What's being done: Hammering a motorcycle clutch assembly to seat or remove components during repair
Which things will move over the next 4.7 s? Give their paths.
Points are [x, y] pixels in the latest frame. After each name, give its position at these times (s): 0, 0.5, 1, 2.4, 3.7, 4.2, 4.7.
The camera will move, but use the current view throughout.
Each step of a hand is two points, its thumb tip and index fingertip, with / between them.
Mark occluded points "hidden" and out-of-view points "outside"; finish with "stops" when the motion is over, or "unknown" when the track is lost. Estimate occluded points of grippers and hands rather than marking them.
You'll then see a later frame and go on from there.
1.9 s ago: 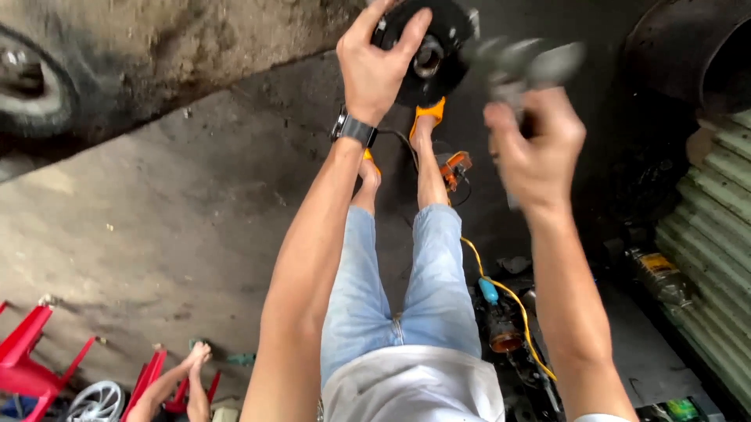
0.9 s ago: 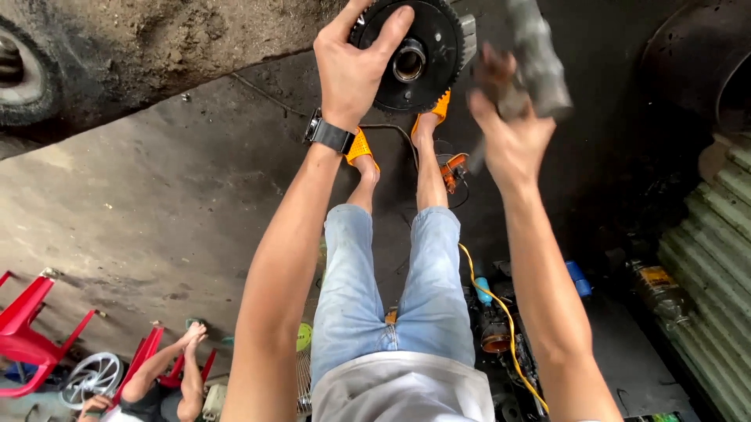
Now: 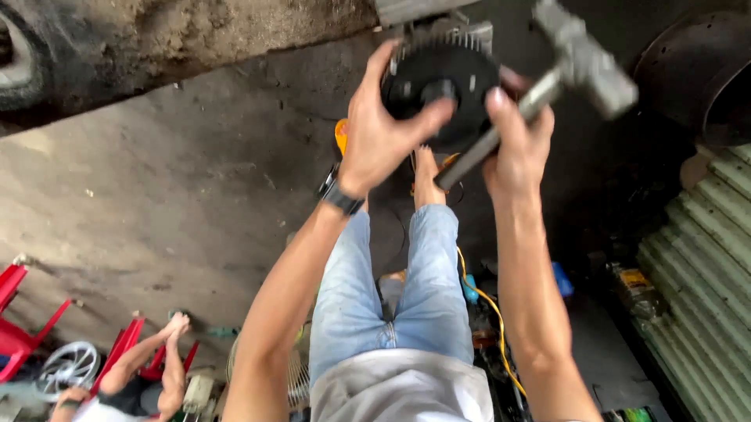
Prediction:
black toothed clutch assembly: [440, 94] [433, 72] [424, 58] stops
welded steel hammer: [552, 84] [532, 57] [514, 39] [538, 107] [691, 199] [532, 97] [507, 94]
left hand: [443, 110]/[394, 46] [438, 86]/[389, 24] [431, 66]/[382, 6] [428, 60]/outside [426, 65]/[387, 4] stops
right hand: [489, 96]/[494, 76] [476, 70]/[486, 58] [464, 45]/[476, 39] [540, 136]/[514, 133] [617, 210]/[587, 171] [546, 150]/[554, 143] [505, 122]/[518, 139]

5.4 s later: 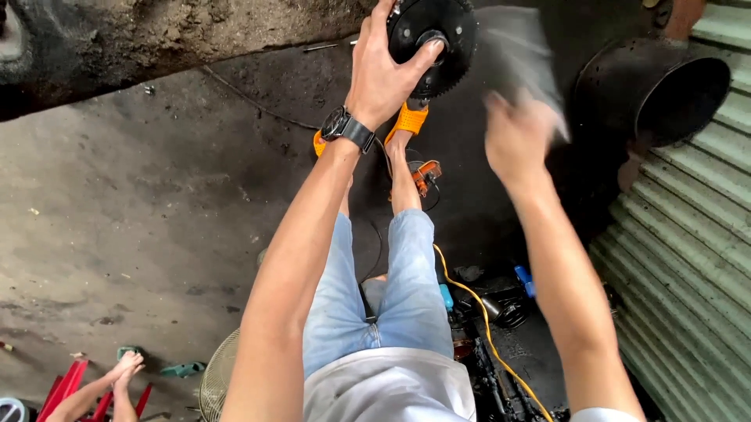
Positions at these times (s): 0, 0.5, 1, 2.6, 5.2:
welded steel hammer: [519, 77] [502, 75] [579, 70] [488, 77] [515, 71]
right hand: [513, 108]/[518, 123] [509, 94]/[510, 121] [554, 100]/[561, 98] [487, 98]/[496, 111] [506, 94]/[513, 102]

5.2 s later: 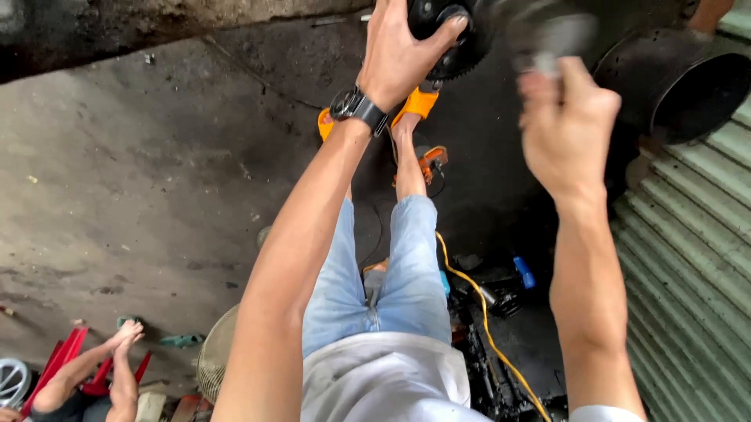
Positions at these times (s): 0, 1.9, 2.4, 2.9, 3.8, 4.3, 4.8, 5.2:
welded steel hammer: [546, 53] [653, 117] [582, 81] [504, 56] [593, 55] [673, 97] [641, 112] [633, 114]
right hand: [533, 78]/[541, 87] [623, 123]/[584, 110] [560, 106]/[550, 93] [510, 77]/[523, 96] [578, 74]/[552, 88] [651, 104]/[599, 98] [585, 126]/[562, 108] [592, 135]/[557, 115]

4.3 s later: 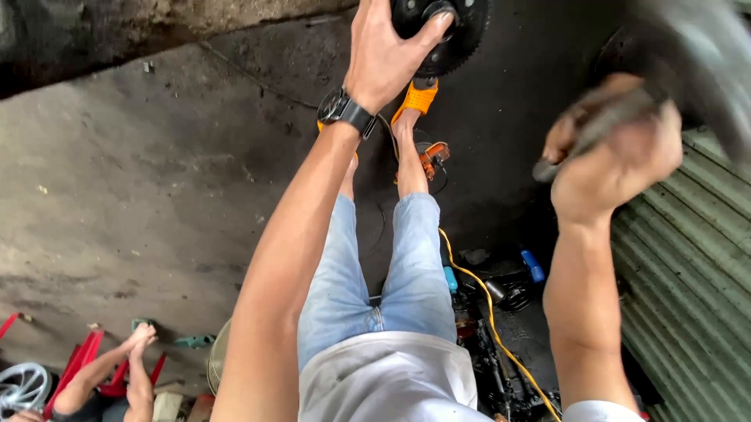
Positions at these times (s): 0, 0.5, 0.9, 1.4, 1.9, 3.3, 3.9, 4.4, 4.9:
welded steel hammer: [657, 91] [626, 108] [624, 108] [494, 52] [514, 37] [640, 94] [488, 40] [509, 39] [573, 46]
right hand: [634, 100]/[583, 95] [569, 124]/[548, 106] [582, 131]/[547, 112] [536, 95]/[528, 106] [515, 64]/[531, 94] [584, 133]/[577, 95] [503, 76]/[506, 78] [509, 57]/[513, 89] [524, 74]/[527, 93]

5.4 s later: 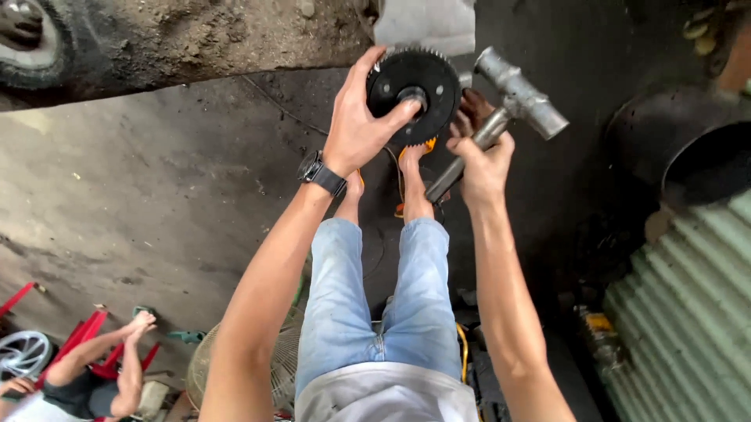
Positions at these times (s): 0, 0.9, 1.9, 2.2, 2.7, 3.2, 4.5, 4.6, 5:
black toothed clutch assembly: [413, 96] [415, 171] [425, 234] [410, 217] [419, 102] [415, 87] [413, 97] stops
welded steel hammer: [499, 120] [567, 194] [503, 205] [469, 206] [501, 116] [501, 84] [489, 151] [480, 146] [465, 136]
left hand: [413, 100]/[384, 46] [404, 147]/[410, 170] [446, 275]/[384, 218] [418, 234]/[383, 184] [417, 115]/[378, 71] [413, 91]/[380, 45] [407, 102]/[388, 49] [409, 101]/[390, 47] [410, 102]/[387, 42]
right hand: [450, 138]/[465, 96] [487, 221]/[511, 170] [444, 233]/[458, 198] [425, 223]/[437, 201] [457, 125]/[472, 100] [457, 81]/[465, 75] [478, 177]/[477, 168] [465, 175]/[469, 170] [454, 160]/[461, 154]

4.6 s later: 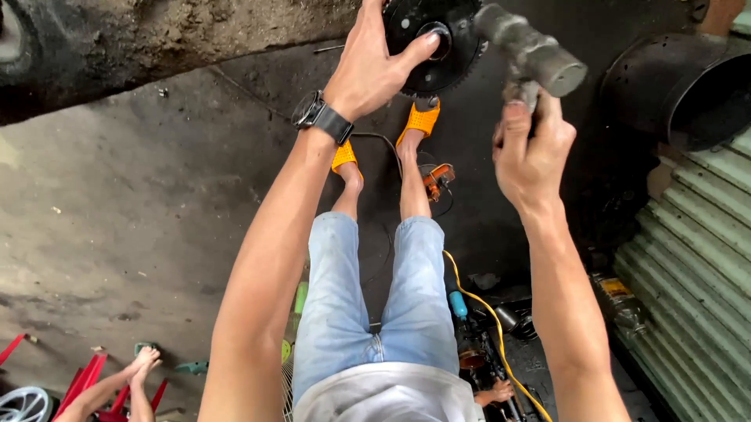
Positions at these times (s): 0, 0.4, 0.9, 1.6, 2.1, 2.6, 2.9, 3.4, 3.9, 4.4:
welded steel hammer: [524, 70] [503, 64] [566, 53] [506, 65] [561, 49] [610, 74] [586, 74] [509, 71] [499, 64] [541, 52]
right hand: [513, 104]/[508, 106] [496, 91]/[498, 89] [562, 86]/[551, 101] [529, 111]/[534, 111] [545, 95]/[540, 92] [603, 97]/[571, 108] [558, 91]/[542, 105] [492, 92]/[498, 106] [504, 90]/[513, 101] [529, 83]/[535, 91]

